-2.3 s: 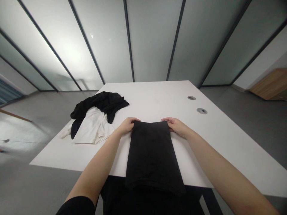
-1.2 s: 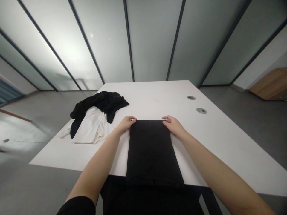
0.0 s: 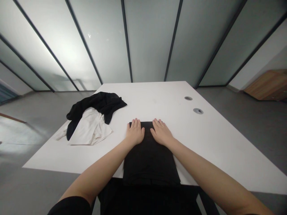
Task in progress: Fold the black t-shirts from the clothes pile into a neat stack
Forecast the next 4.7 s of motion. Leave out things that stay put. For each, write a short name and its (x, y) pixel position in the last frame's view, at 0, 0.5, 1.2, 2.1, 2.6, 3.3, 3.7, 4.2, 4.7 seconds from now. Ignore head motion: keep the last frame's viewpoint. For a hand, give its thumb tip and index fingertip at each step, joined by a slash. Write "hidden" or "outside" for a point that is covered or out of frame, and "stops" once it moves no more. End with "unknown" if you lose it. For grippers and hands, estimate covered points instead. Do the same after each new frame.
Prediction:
folded plain black t-shirt: (149, 152) (150, 151) (149, 148) (148, 144) (152, 137) (151, 129) (147, 126) (151, 129) (150, 139)
left hand: (143, 128)/(140, 120) (135, 124)/(132, 117) (147, 130)/(144, 122) (142, 127)/(140, 120) (147, 131)/(146, 121) (149, 135)/(147, 124) (143, 128)/(142, 119) (151, 134)/(149, 132) (145, 129)/(147, 126)
right hand: (151, 129)/(152, 121) (158, 125)/(159, 118) (149, 131)/(148, 123) (145, 135)/(144, 126) (150, 129)/(150, 120) (152, 125)/(153, 117) (146, 133)/(145, 123) (154, 125)/(151, 122) (149, 132)/(145, 124)

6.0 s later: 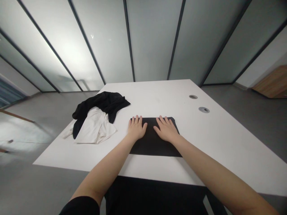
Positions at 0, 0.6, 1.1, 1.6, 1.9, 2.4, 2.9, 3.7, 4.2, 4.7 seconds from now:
folded plain black t-shirt: (153, 136) (152, 135) (154, 131) (156, 131) (151, 125) (150, 124) (151, 123) (148, 129) (157, 123) (194, 105)
left hand: (146, 124)/(140, 117) (149, 127)/(143, 118) (159, 139)/(151, 122) (164, 152)/(163, 131) (158, 133)/(153, 122) (143, 123)/(138, 116) (149, 126)/(147, 118) (148, 127)/(146, 120) (150, 128)/(150, 122) (148, 128)/(148, 123)
right hand: (154, 127)/(156, 119) (151, 134)/(148, 125) (156, 127)/(154, 119) (161, 123)/(159, 116) (155, 127)/(152, 119) (162, 123)/(162, 116) (165, 116)/(164, 110) (167, 126)/(161, 123) (170, 119)/(167, 112) (200, 112)/(210, 105)

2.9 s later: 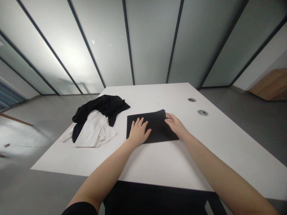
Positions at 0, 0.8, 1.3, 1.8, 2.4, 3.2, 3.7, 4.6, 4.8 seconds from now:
folded plain black t-shirt: (152, 127) (149, 133) (158, 127) (193, 109) (192, 108) (202, 108) stops
left hand: (150, 129)/(147, 122) (149, 130)/(147, 124) (151, 131)/(150, 125) (148, 132)/(148, 126) (147, 131)/(147, 126) (146, 130)/(146, 126) (127, 119)/(123, 115) (114, 115)/(111, 112) (112, 113)/(110, 110)
right hand: (165, 120)/(164, 113) (168, 130)/(161, 126) (170, 123)/(167, 115) (199, 115)/(209, 109) (176, 120)/(177, 115) (191, 119)/(193, 120) (188, 119)/(190, 117) (166, 128)/(164, 128) (166, 128)/(164, 128)

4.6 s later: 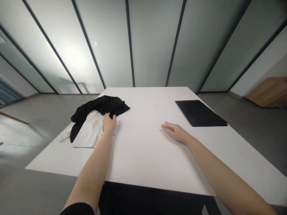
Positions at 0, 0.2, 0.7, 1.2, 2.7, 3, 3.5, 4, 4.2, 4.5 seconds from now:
black t-shirt with pink lettering: (103, 105) (103, 105) (103, 106) hidden (142, 128) (146, 121) (145, 124) stops
left hand: (114, 115)/(110, 112) (112, 114)/(110, 110) (122, 118)/(115, 113) unknown
right hand: (165, 130)/(162, 130) (164, 131)/(162, 130) (165, 130)/(162, 130) (166, 130)/(163, 130) (159, 134)/(147, 135) (161, 123)/(159, 114) (152, 134)/(155, 125) (160, 131)/(155, 131) (155, 133)/(154, 133) (155, 135)/(154, 131)

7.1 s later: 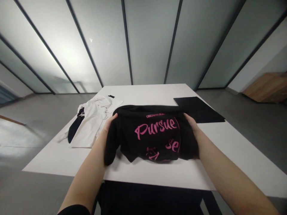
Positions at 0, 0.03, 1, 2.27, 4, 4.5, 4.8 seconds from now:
black t-shirt with pink lettering: (152, 131) (151, 129) (148, 119) (148, 111) stops
left hand: (120, 115)/(125, 115) (120, 113)/(124, 114) (107, 108)/(106, 106) (130, 119)/(128, 111) (117, 110)/(117, 108) (123, 123)/(129, 116) (125, 124)/(128, 122)

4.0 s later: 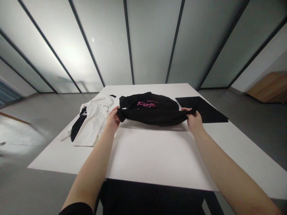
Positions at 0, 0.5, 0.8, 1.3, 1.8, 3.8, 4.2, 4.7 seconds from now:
black t-shirt with pink lettering: (151, 110) (150, 112) (150, 111) (151, 112) (151, 113) (150, 117) stops
left hand: (119, 110)/(119, 107) (125, 122)/(131, 115) (127, 123)/(130, 121) (123, 112)/(123, 110) (118, 112)/(119, 110) unknown
right hand: (183, 112)/(184, 111) (178, 117)/(179, 117) (186, 110)/(188, 111) (193, 106)/(193, 107) (187, 111)/(182, 112) (190, 117)/(188, 116) (186, 115)/(183, 114) (187, 114)/(183, 113)

